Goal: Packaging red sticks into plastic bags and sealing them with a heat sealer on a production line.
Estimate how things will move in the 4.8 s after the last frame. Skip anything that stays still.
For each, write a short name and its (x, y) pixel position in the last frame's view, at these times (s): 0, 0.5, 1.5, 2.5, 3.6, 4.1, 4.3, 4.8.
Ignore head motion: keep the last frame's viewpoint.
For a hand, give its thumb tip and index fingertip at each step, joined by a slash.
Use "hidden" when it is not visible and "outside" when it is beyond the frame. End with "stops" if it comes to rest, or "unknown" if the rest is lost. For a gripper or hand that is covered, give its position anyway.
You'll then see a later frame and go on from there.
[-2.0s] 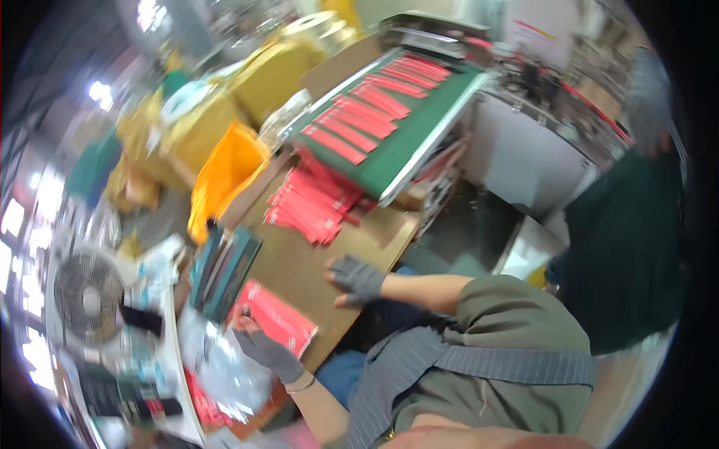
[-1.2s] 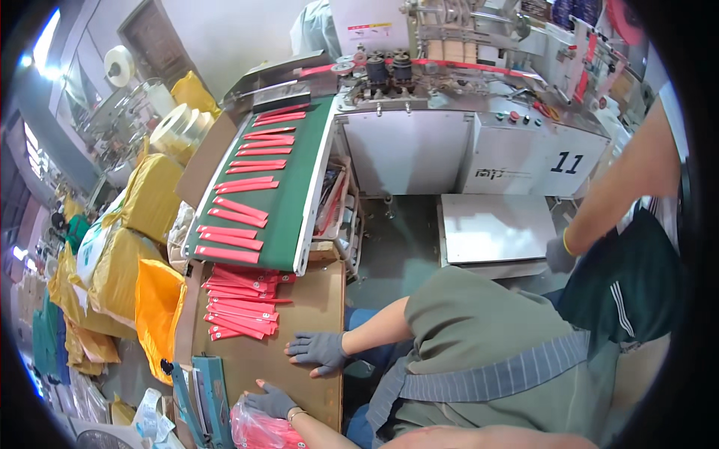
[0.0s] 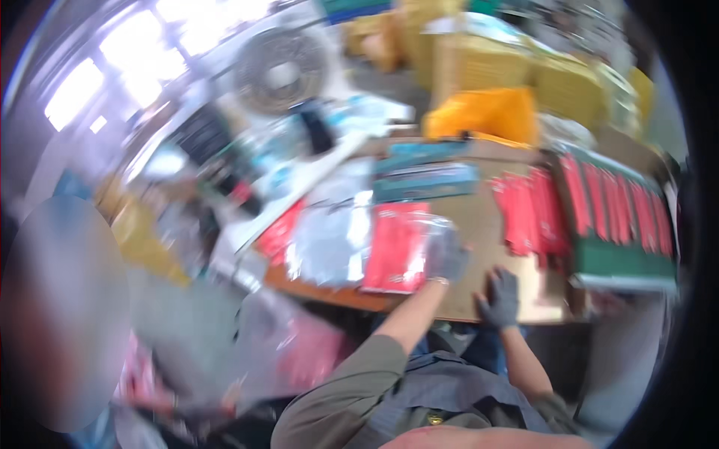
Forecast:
bundle of red sticks: (530, 213) (530, 213) (530, 213) (530, 213) (461, 219) (487, 224) (484, 235) (460, 321)
clear plastic bag: (433, 241) (424, 248) (421, 254) (408, 248) (415, 222) (435, 203) (434, 210) (423, 236)
left hand: (469, 246)/(452, 229) (464, 251)/(447, 234) (461, 253)/(446, 236) (455, 255)/(440, 236) (466, 203)/(465, 200) (483, 251)/(470, 198) (486, 259)/(478, 212) (460, 296)/(474, 285)
right hand: (480, 296)/(493, 273) (475, 291)/(487, 264) (472, 293)/(487, 269) (598, 190)/(611, 190) (472, 206)/(467, 211) (490, 242)/(489, 197) (475, 252)/(490, 202) (466, 272)/(465, 232)

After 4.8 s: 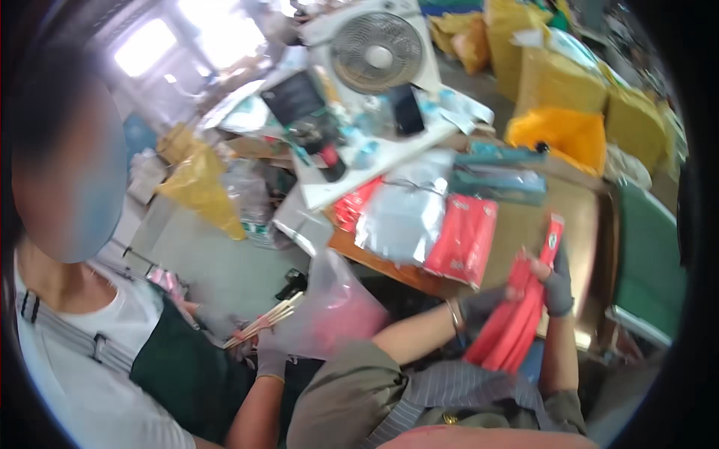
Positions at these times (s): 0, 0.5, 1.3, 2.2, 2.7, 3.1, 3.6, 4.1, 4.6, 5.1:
bundle of red sticks: (512, 318) (476, 337) (492, 327) (499, 323) (499, 331) (505, 328) (488, 308) (479, 328) (542, 243) (534, 236)
clear plastic bag: (502, 230) (485, 253) (520, 271) (508, 306) (500, 324) (510, 322) (491, 303) (481, 325) (543, 244) (536, 234)
single red stick: hidden hidden (499, 262) (499, 262) (446, 308) hidden hidden hidden hidden hidden
single red stick: hidden hidden hidden hidden (531, 235) (554, 335) hidden hidden hidden hidden
left hand: (519, 293)/(531, 290) (510, 282)/(521, 267) (499, 297)/(491, 299) (480, 346)/(479, 342) (468, 319)/(473, 317) (488, 338)/(491, 323) (490, 320)/(490, 316) (478, 363)/(473, 360) (528, 202)/(523, 207) (529, 180)/(530, 183)
right hand: (531, 270)/(538, 237) (495, 266)/(490, 246) (515, 297)/(521, 289) (517, 307)/(524, 300) (515, 260)/(513, 252) (542, 346)/(546, 337) (496, 339)/(513, 327) (498, 354)/(504, 351) (594, 220)/(595, 217) (580, 221)/(576, 221)

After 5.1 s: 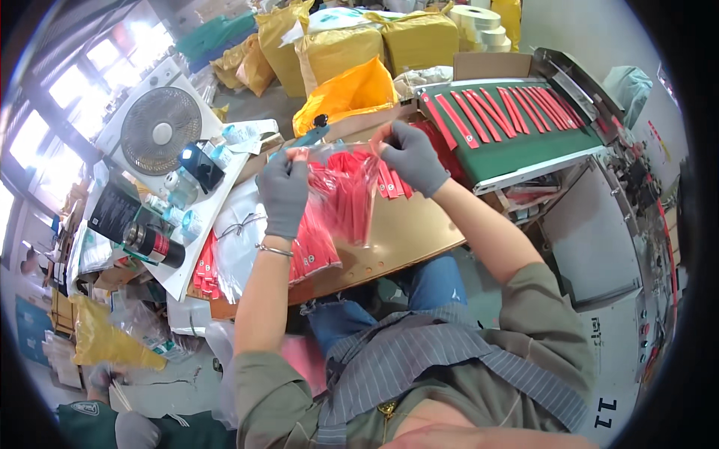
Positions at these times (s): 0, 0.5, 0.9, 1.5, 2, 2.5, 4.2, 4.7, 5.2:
sealed pack of red sticks: (311, 247) (311, 247) (311, 247) (311, 247) (311, 247) (313, 263) (258, 380) hidden hidden
bundle of red sticks: (343, 193) (353, 188) (322, 206) (324, 209) (321, 215) (306, 233) (268, 363) hidden hidden
clear plastic bag: (343, 191) (353, 186) (322, 201) (324, 209) (321, 215) (306, 233) (268, 363) hidden hidden
bundle of red sticks: (395, 180) (395, 180) (395, 180) (395, 180) (395, 180) (395, 180) (395, 180) (395, 180) (402, 153)
teal heat sealer lever: (299, 141) (299, 141) (299, 141) (291, 162) (291, 169) (293, 155) stops
large translucent bag of packs: (299, 359) (299, 359) (299, 359) (299, 359) (299, 359) (299, 359) (279, 372) (251, 356) (246, 372)
left hand: (305, 155)/(310, 156) (307, 167)/(315, 165) (314, 186)/(292, 156) (303, 189)/(302, 190) (304, 193)/(302, 193) (297, 230)/(288, 232) (233, 400)/(254, 408) (215, 385)/(215, 387) (295, 244)/(286, 237)
right hand: (375, 151)/(374, 153) (376, 134)/(379, 127) (326, 143)/(334, 145) (309, 125)/(314, 123) (322, 137)/(327, 136) (309, 233)/(318, 230) (277, 352)/(261, 351) (251, 310)/(224, 282) (401, 148)/(425, 122)

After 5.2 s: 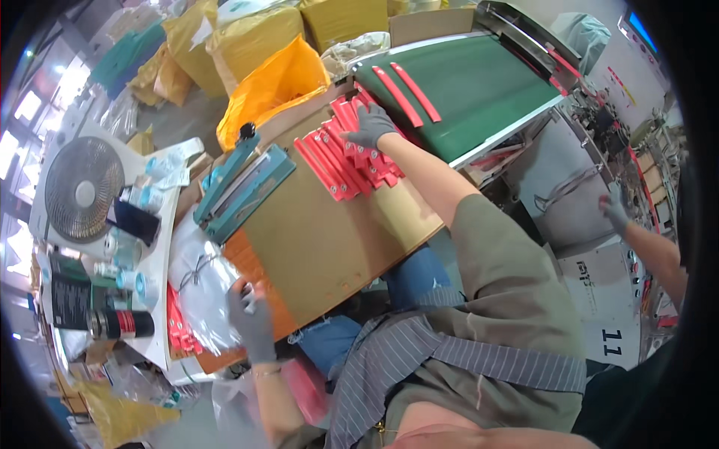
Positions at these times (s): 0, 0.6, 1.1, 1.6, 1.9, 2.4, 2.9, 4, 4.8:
bundle of red sticks: (349, 155) (343, 167) (327, 180) (289, 206) (308, 297) (319, 340) (343, 310) (349, 319) (305, 231)
clear plastic bag: hidden hidden hidden hidden hidden (222, 339) (235, 332) (327, 305) (306, 235)
left hand: (256, 288)/(244, 280) (317, 160)/(312, 170) (298, 151)/(315, 159) (310, 235)/(286, 199) (311, 293)/(311, 259) (229, 314)/(225, 317) (245, 296)/(261, 298) (365, 344)/(354, 356) (245, 217)/(249, 213)
right hand: (342, 138)/(362, 102) (348, 133)/(369, 126) (310, 158)/(316, 166) (306, 227)/(282, 163) (276, 277)/(253, 219) (278, 296)/(277, 297) (301, 264)/(290, 264) (377, 325)/(358, 326) (320, 144)/(318, 142)

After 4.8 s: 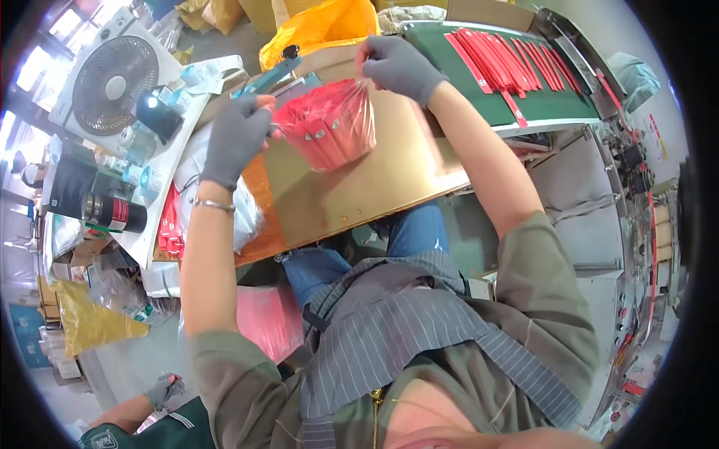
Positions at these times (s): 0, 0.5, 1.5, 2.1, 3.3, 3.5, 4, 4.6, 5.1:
bundle of red sticks: (327, 123) (298, 122) (292, 143) (271, 174) stops
clear plastic bag: (327, 121) (299, 119) (292, 143) (271, 174) stops
bundle of red sticks: hidden hidden (403, 86) (403, 86) (398, 88) (371, 90) (382, 105) stops
clear plastic bag: hidden hidden hidden (231, 215) (283, 148) (271, 155) (304, 152) (307, 150) (299, 158)
teal heat sealer lever: (265, 81) (265, 81) (252, 95) (254, 85) stops
left hand: (271, 110)/(275, 111) (262, 98)/(249, 75) (281, 157)/(281, 153) (234, 223)/(227, 224) (324, 128)/(322, 117) (351, 116)/(334, 114) (346, 140)/(333, 130) (357, 138)/(337, 128) (340, 140)/(331, 130)
right hand: (361, 64)/(360, 63) (308, 103)/(319, 88) (295, 64)/(299, 65) (368, 126)/(378, 108) (386, 96)/(411, 65) (394, 97)/(413, 83) (417, 153)/(425, 136) (400, 195)/(396, 184) (425, 146)/(427, 134)

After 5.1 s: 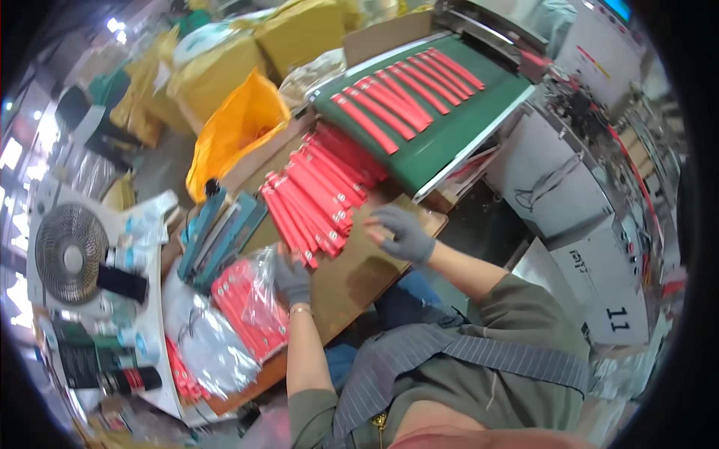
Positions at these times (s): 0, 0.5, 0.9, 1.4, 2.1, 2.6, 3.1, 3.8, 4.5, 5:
bundle of red sticks: (320, 196) (320, 196) (322, 185) (312, 222) (294, 260) (330, 329) (313, 323) (282, 216) (279, 293) (280, 289)
clear plastic bag: (266, 285) (269, 274) (265, 267) (270, 257) (244, 272) (281, 299) (318, 322) (284, 227) (275, 314) (266, 289)
left hand: (294, 253)/(282, 245) (308, 240)/(282, 233) (304, 236)/(281, 229) (287, 213)/(282, 213) (317, 286)/(282, 250) (296, 305)/(290, 289) (307, 368)/(306, 360) (227, 243)/(227, 247) (240, 279)/(246, 266) (244, 277)/(244, 272)
right hand: (372, 236)/(369, 224) (445, 91)/(466, 82) (351, 159)/(351, 131) (287, 213)/(299, 202) (282, 292)/(264, 227) (294, 315)/(285, 309) (353, 365)/(349, 358) (291, 185)/(291, 180) (272, 276)/(279, 258) (192, 194)/(208, 184)

